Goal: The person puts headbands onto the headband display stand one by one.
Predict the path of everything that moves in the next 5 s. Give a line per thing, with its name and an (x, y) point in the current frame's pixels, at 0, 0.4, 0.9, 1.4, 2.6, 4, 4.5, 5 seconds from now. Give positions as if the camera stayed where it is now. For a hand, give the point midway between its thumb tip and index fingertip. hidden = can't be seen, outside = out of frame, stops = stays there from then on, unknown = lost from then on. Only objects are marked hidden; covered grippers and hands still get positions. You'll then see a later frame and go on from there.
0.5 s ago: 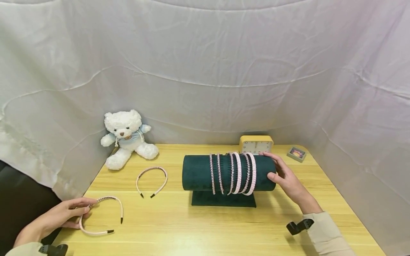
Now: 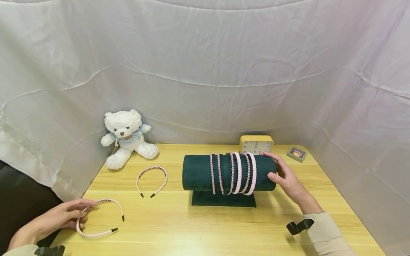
pink toothed headband: (84, 211) (81, 213) (81, 212) (84, 208) (100, 190) (150, 176) (167, 173) (176, 173)
left hand: (93, 210) (92, 206) (92, 205) (91, 199) (106, 178) (154, 163) (170, 160) (179, 159)

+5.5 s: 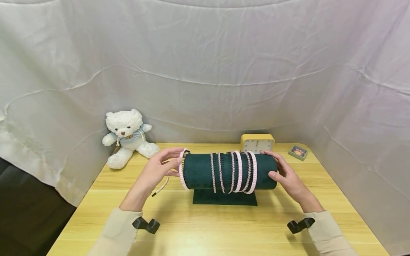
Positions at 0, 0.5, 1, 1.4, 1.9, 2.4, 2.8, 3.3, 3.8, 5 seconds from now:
pink toothed headband: (181, 169) (184, 171) (185, 171) (188, 173) (197, 173) (199, 172) (204, 172) (207, 172) stops
left hand: (184, 155) (188, 156) (191, 160) (191, 161) (200, 160) (200, 162) (205, 162) (209, 161) (205, 159) (153, 159)

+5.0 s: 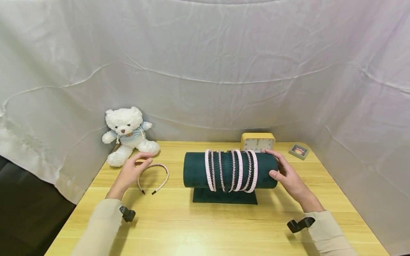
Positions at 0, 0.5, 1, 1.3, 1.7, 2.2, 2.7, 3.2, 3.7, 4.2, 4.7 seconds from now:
pink toothed headband: (154, 165) (154, 165) (154, 165) (152, 166) (146, 171) (143, 174) (141, 177) (141, 178) (140, 179) (141, 182) (142, 186)
left hand: (153, 157) (147, 163) (148, 170) (146, 173) (141, 179) (144, 178) (148, 175) (148, 175) (149, 173) (150, 178) (150, 180)

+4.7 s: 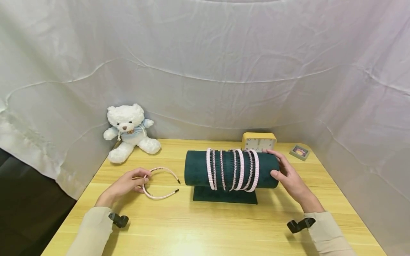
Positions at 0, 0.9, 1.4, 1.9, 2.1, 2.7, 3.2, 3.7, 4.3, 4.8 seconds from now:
pink toothed headband: (143, 183) (149, 174) (154, 171) (163, 170) (167, 170) (175, 168) (180, 167) (183, 168) stops
left hand: (151, 177) (155, 162) (160, 159) (169, 158) (172, 158) (180, 155) (185, 153) (188, 152) (188, 150) (189, 158)

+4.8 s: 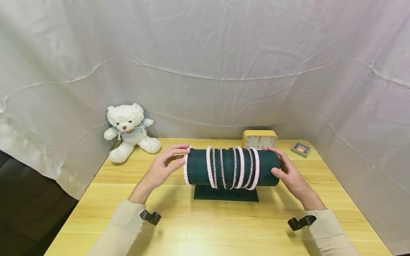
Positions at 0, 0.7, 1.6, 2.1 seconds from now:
pink toothed headband: (186, 167) (190, 168) (198, 167) (203, 167)
left hand: (189, 157) (193, 157) (201, 156) (205, 156)

